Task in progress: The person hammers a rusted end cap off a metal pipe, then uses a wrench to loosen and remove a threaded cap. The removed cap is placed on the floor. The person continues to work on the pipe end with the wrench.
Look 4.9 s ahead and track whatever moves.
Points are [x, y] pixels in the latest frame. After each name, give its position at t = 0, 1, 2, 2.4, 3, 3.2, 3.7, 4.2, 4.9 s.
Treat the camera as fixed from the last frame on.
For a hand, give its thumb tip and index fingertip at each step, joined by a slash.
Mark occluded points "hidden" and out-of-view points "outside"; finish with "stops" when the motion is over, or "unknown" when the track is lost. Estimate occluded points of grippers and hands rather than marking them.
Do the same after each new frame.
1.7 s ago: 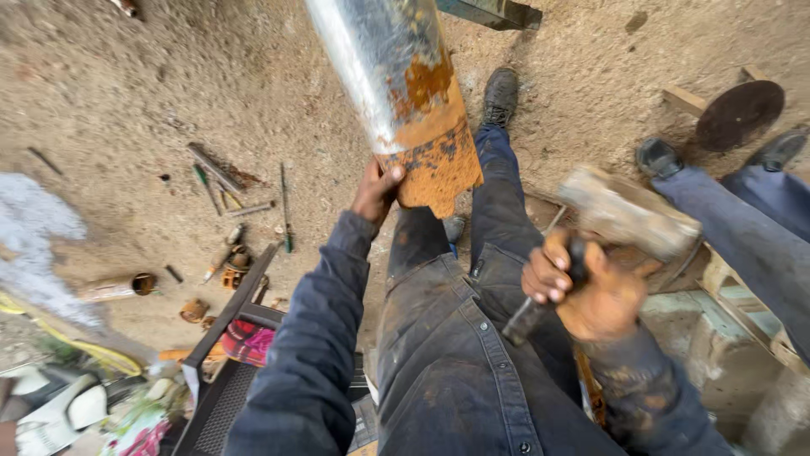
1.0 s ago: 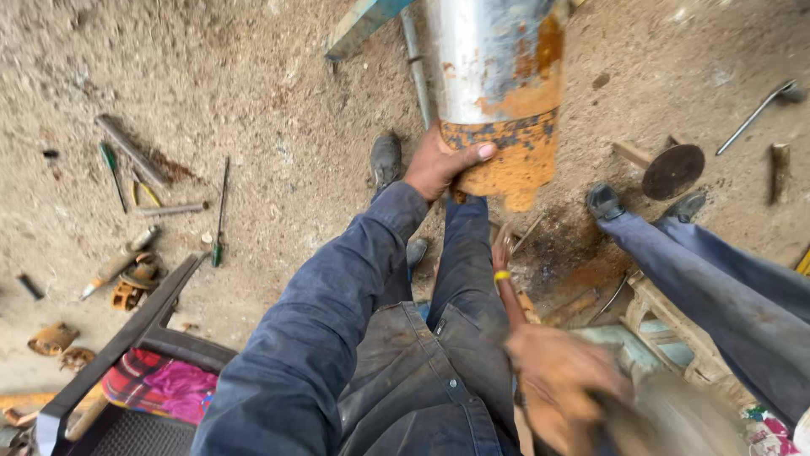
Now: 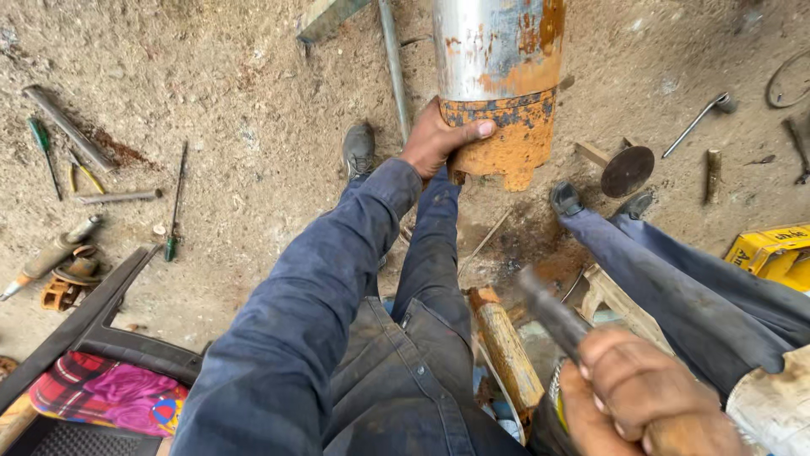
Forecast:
short steel-handled hammer: [585, 345] [595, 332] [583, 329] [605, 324] [596, 317] [492, 216] [597, 285] [586, 219] [642, 176]
rusty orange end cap: [502, 136] [512, 133] [518, 125] [527, 122] [536, 116] [533, 116] [519, 118] [486, 138] [514, 128]
left hand: [486, 132]/[473, 98] [494, 130]/[485, 91] [497, 120]/[492, 86] [497, 115]/[491, 82] [505, 113]/[498, 84] [500, 109]/[499, 77] [508, 162]/[485, 101] [452, 175]/[455, 128] [488, 184]/[437, 147]
right hand: [578, 344]/[582, 326] [611, 342]/[594, 328] [594, 336]/[581, 326] [517, 279]/[518, 275] [541, 297]/[551, 291] [473, 221]/[474, 230] [597, 282]/[563, 275] [585, 203]/[567, 252] [623, 160]/[624, 165]

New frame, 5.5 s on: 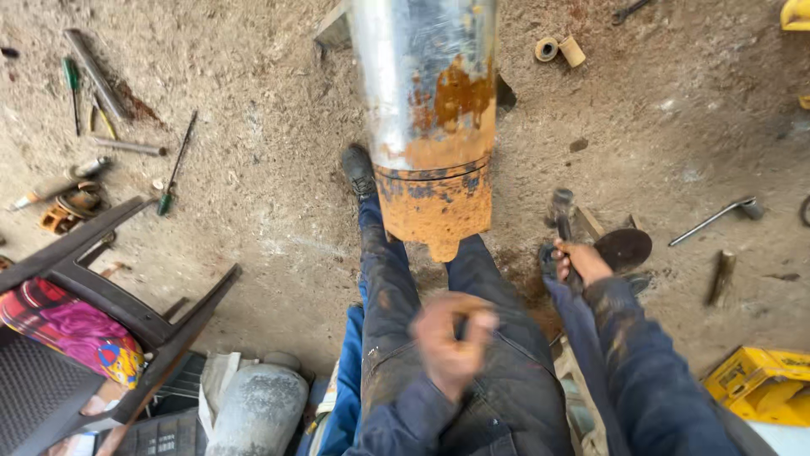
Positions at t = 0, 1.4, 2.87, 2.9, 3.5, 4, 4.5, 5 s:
short steel-handled hammer: [564, 231] [494, 133] stops
rusty orange end cap: [435, 209] [423, 196] [453, 258] [451, 259] [445, 259] [438, 266] stops
left hand: [494, 312]/[466, 297] [436, 198]/[359, 164] [384, 185]/[390, 171] [382, 191]/[392, 171] [437, 258]/[400, 193] [408, 260]/[414, 213] [394, 258]/[399, 210] [399, 253]/[398, 207]
right hand: [552, 235]/[550, 238] [468, 175]/[428, 141] [502, 235]/[536, 214] [506, 225]/[535, 198] [475, 220]/[455, 194] [484, 227]/[451, 188] [458, 235]/[432, 175] [468, 218]/[439, 159]

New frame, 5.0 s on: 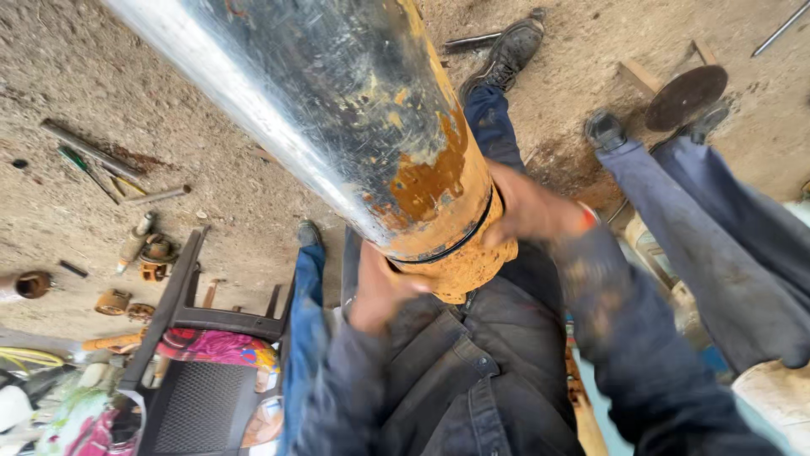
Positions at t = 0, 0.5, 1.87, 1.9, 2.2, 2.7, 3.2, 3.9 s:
rusty orange end cap: [466, 262] [458, 261] [444, 258] [446, 257] [458, 242] [443, 241] [419, 235] [437, 221]
left hand: [427, 272]/[409, 206] [428, 272]/[411, 208] [354, 175]/[405, 144] [351, 180]/[403, 148] [348, 188]/[395, 153] [353, 190]/[393, 160] [353, 203]/[397, 173] [374, 198]/[424, 170]
right hand: [480, 256]/[429, 161] [479, 251]/[430, 156] [440, 265]/[472, 161] [461, 256]/[464, 152] [418, 265]/[502, 172] [398, 272]/[477, 177] [391, 269]/[495, 181] [424, 273]/[473, 153]

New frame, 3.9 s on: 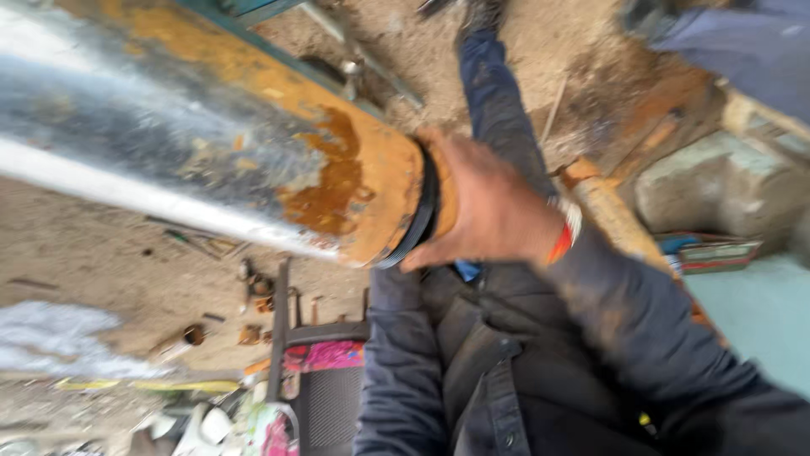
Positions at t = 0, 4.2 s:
rusty orange end cap: [438, 203] outside

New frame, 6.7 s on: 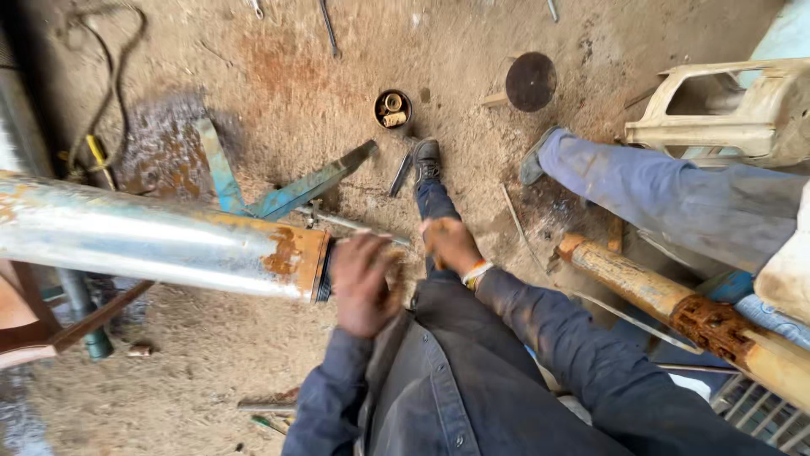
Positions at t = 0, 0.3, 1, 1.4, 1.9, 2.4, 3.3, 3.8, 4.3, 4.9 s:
left hand: [395, 271]/[394, 255] [346, 314]/[345, 302] [284, 383]/[276, 367] [286, 376]/[282, 360] [398, 332]/[395, 310] [511, 380]/[511, 357] [434, 297]/[430, 288] [420, 312]/[415, 302] [498, 362]/[496, 349] outside
right hand: [424, 220]/[426, 234] [465, 253]/[484, 236] [445, 342]/[452, 341] [440, 316]/[446, 321] [620, 240]/[581, 226] [644, 404]/[570, 391] outside [533, 398]/[526, 369] outside/[318, 440] outside

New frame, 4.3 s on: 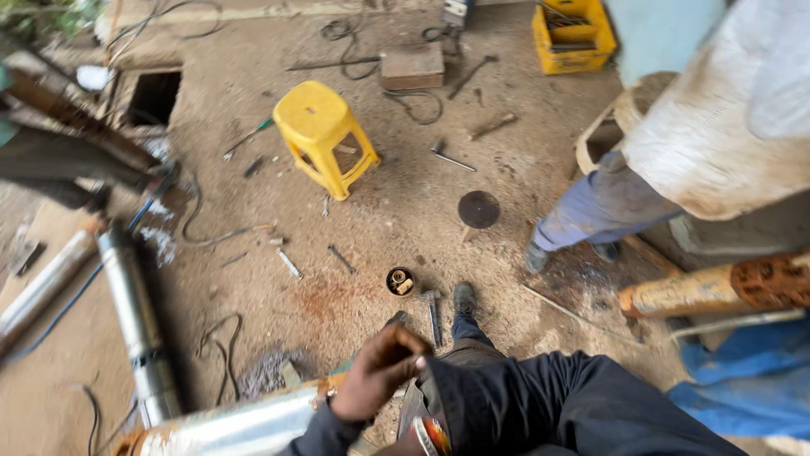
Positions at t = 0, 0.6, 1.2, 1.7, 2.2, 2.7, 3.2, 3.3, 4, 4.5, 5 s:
left hand: [422, 360]/[419, 354] [545, 431]/[543, 400] [505, 412]/[509, 386] [449, 338]/[449, 310] [406, 320]/[398, 307] [417, 324]/[418, 316] [448, 379]/[463, 333] [441, 368]/[458, 332] [459, 380]/[460, 366] [474, 390]/[468, 370] [451, 369]/[439, 354]
right hand: outside [457, 224]/[396, 235] [505, 153]/[466, 247] [294, 252]/[302, 247] [374, 220]/[345, 248] [332, 295]/[341, 296] [415, 231]/[394, 251] [419, 233]/[400, 252] [427, 274]/[410, 292] [431, 273]/[417, 291] [436, 245]/[416, 263]

